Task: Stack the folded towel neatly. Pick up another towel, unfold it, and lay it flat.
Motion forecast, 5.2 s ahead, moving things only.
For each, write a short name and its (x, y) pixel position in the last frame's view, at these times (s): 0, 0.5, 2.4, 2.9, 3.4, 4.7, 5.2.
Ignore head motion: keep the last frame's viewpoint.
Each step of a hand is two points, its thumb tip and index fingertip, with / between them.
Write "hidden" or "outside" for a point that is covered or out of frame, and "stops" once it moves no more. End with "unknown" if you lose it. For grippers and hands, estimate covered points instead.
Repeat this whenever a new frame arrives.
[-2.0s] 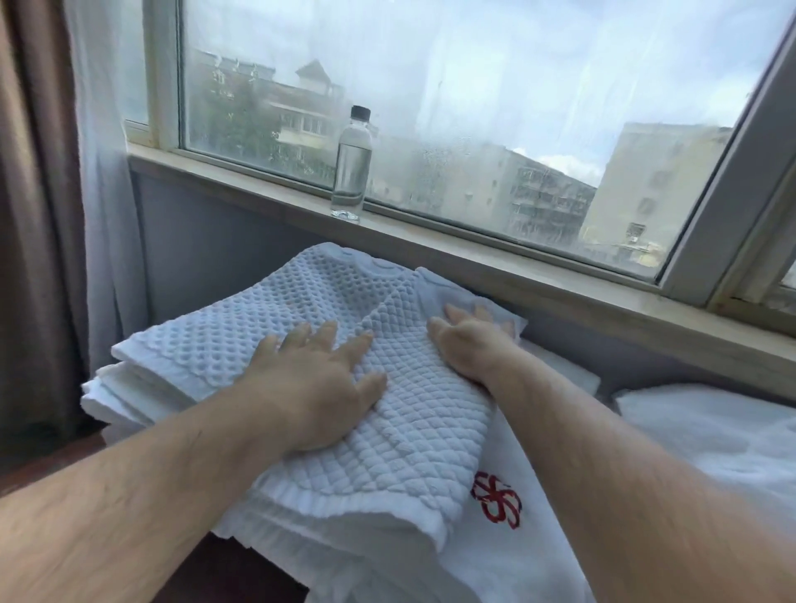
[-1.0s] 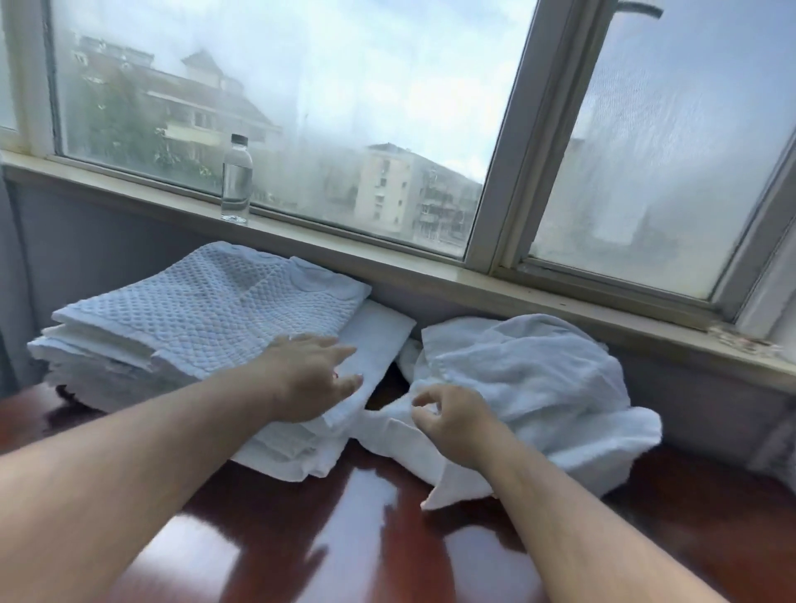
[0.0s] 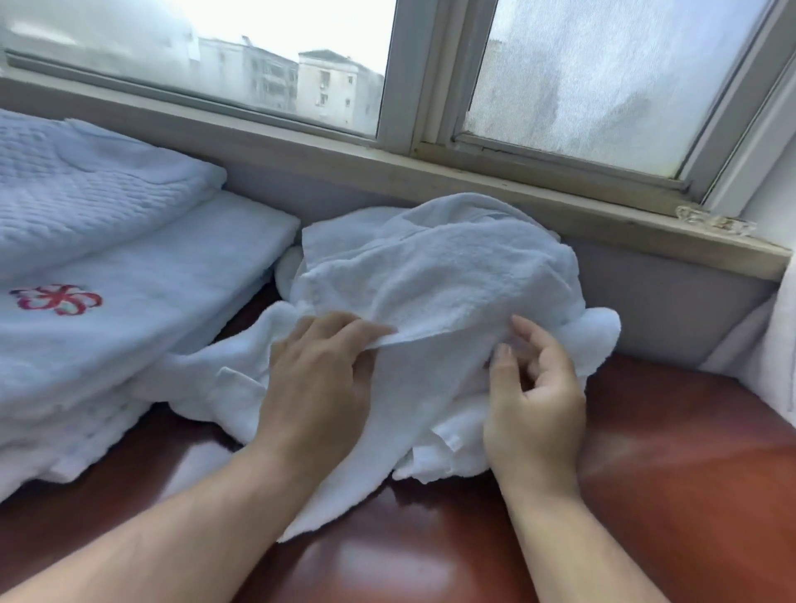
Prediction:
white towel with blue flower logo: (429, 317) (480, 359) (507, 129) (417, 321) (349, 465) hidden hidden
left hand: (363, 345)/(390, 324) (484, 427)/(494, 448) (428, 274)/(307, 130) unknown
right hand: (499, 344)/(509, 316) (553, 314)/(518, 318) outside unknown

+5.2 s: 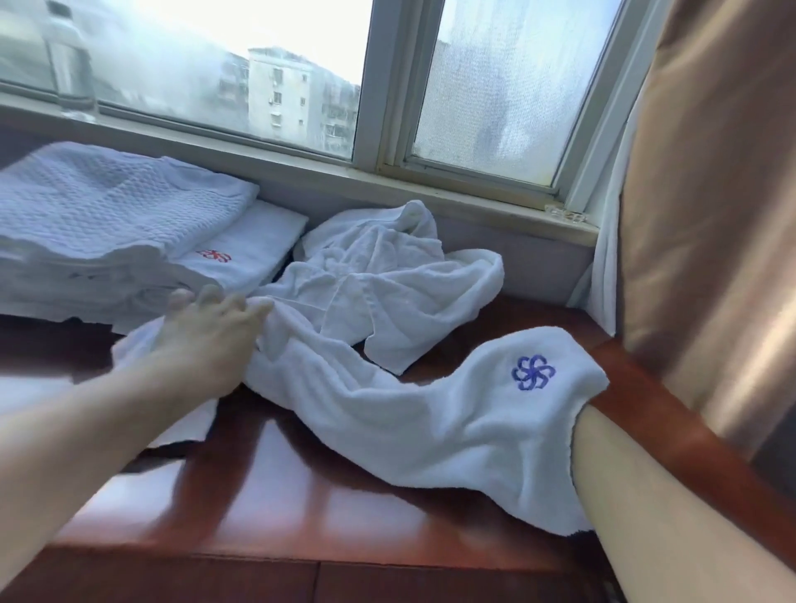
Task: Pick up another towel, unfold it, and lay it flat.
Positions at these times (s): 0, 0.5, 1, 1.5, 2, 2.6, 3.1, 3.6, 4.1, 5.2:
white towel with blue flower logo: hidden (398, 421) (404, 399) (388, 371) (332, 366) (369, 365) (372, 389) (377, 421) (380, 458) (361, 417)

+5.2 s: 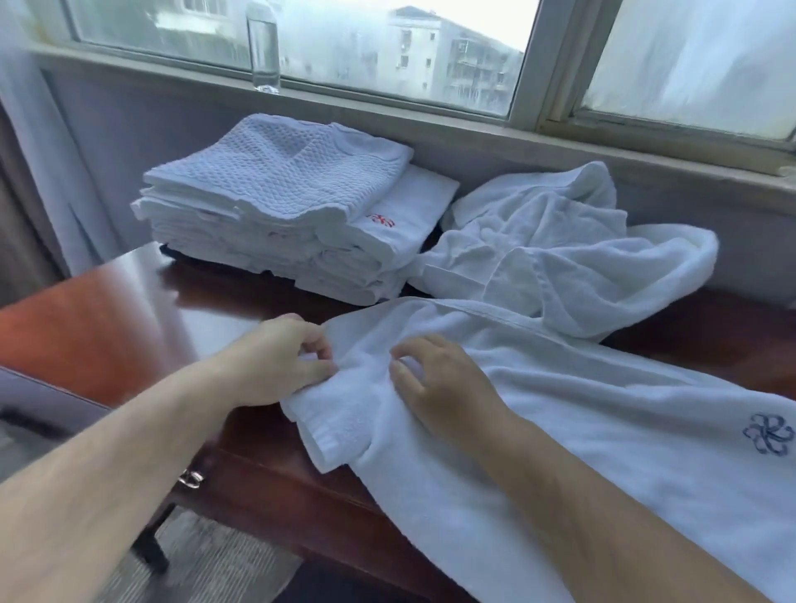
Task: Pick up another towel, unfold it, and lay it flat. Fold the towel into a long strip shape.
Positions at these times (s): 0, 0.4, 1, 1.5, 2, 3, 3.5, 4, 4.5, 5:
white towel with blue flower logo: (535, 410) (538, 415) (523, 410) (453, 440) (497, 455) (572, 476) (580, 466) (585, 478) (586, 490) (580, 513)
left hand: (336, 370)/(324, 368) (355, 358)/(351, 363) (352, 344)/(349, 367) (271, 331)/(241, 286) (481, 396)/(493, 366) (689, 432)/(712, 401) (693, 432)/(696, 385) (631, 375)/(666, 344) (707, 424)/(684, 407) (690, 449)/(665, 434)
right hand: (396, 362)/(388, 355) (418, 360)/(407, 345) (396, 357)/(378, 335) (397, 337)/(396, 333) (560, 400)/(556, 405) (735, 384)/(729, 381) outside outside outside outside

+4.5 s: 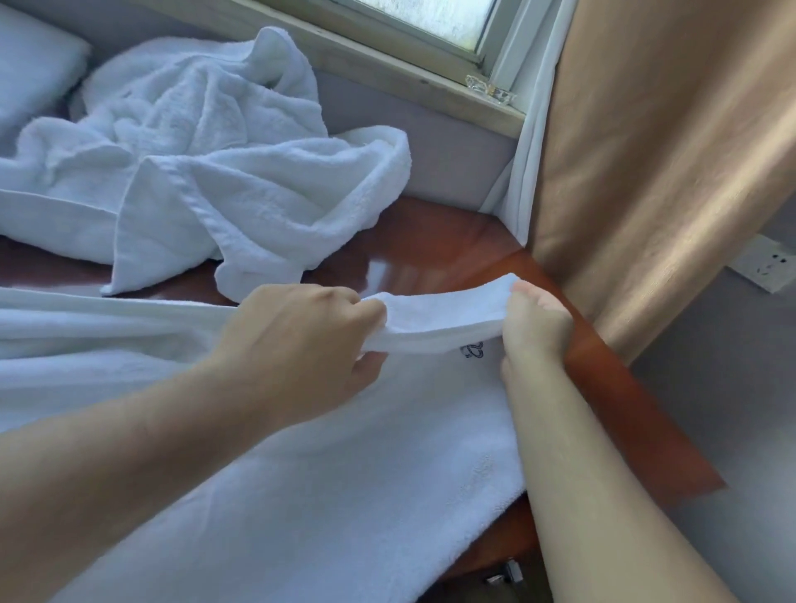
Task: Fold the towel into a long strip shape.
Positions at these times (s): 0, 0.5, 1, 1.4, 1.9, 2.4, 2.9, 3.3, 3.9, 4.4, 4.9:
white towel with blue flower logo: (286, 454) (276, 496) (306, 516) (310, 514) (152, 490) (109, 483) (79, 455) (94, 481) (98, 487) (118, 479) (137, 481)
left hand: (378, 350)/(361, 335) (368, 380)/(352, 368) (381, 390)/(380, 388) (379, 404)/(375, 398) (89, 409)/(114, 331) outside outside outside outside outside outside
right hand: (512, 294)/(509, 285) (578, 361)/(574, 393) (586, 416)/(580, 407) (488, 364)/(486, 350) (171, 431)/(218, 348) (128, 316)/(133, 301) (137, 292)/(112, 260) (9, 374)/(10, 317) (65, 399)/outside (1, 423)/outside (42, 395)/(3, 367)

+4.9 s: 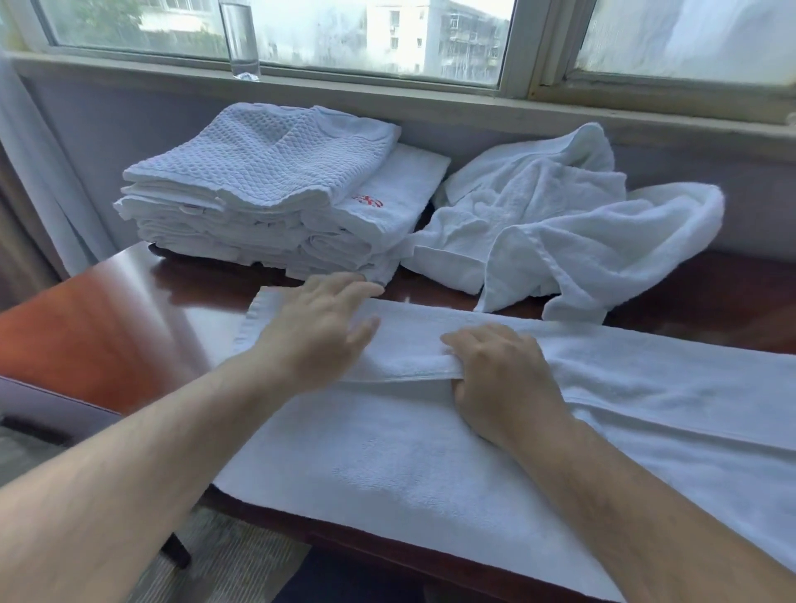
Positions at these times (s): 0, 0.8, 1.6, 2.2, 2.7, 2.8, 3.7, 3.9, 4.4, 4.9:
white towel with blue flower logo: (485, 441) (516, 442) (547, 471) (556, 470) (540, 464) (538, 464) (537, 446) (556, 457) stops
left hand: (371, 316)/(376, 282) (501, 376)/(495, 338) (678, 425)/(673, 422) (685, 415)/(675, 369) (672, 408)/(642, 355) (670, 408)/(641, 355) (686, 430)/(700, 420) outside outside/(785, 555) outside/(763, 582)
right hand: (467, 365)/(444, 345) (701, 405)/(658, 363) outside (721, 388)/(728, 362) (783, 385)/outside outside outside outside outside outside

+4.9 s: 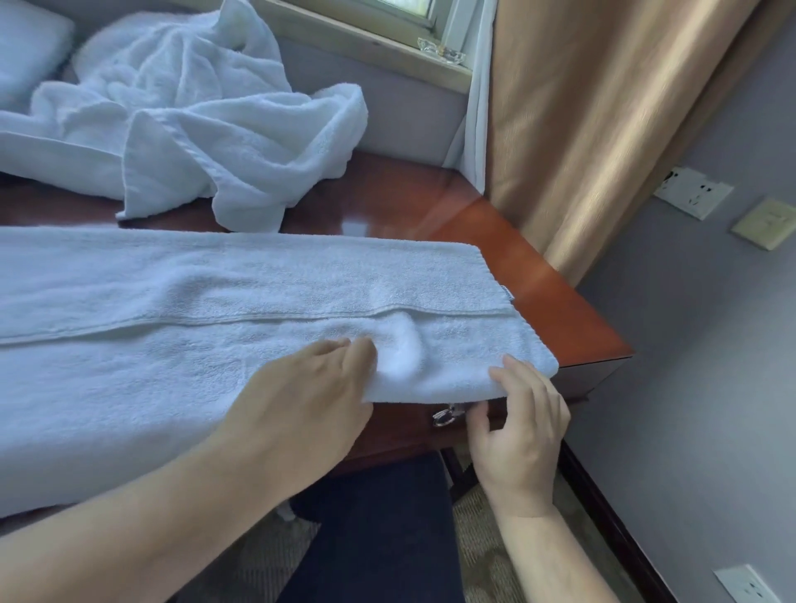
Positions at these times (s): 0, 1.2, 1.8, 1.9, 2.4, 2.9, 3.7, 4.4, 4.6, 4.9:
white towel with blue flower logo: (211, 342) (224, 297) (237, 313) (236, 311) (257, 313) (189, 315) (61, 329) (91, 321) (86, 311) (123, 313)
left hand: (364, 402)/(361, 376) (332, 319)/(360, 299) (336, 267)/(318, 268) (347, 308)/(321, 298) (314, 233)/(294, 245) (143, 277)/(148, 249) outside outside outside outside/(13, 203)
right hand: (484, 397)/(497, 370) (533, 327)/(525, 320) (477, 247)/(476, 248) (471, 245)/(473, 246) (469, 244)/(484, 255) (273, 256)/(282, 241) outside outside outside (21, 228)/(64, 222)

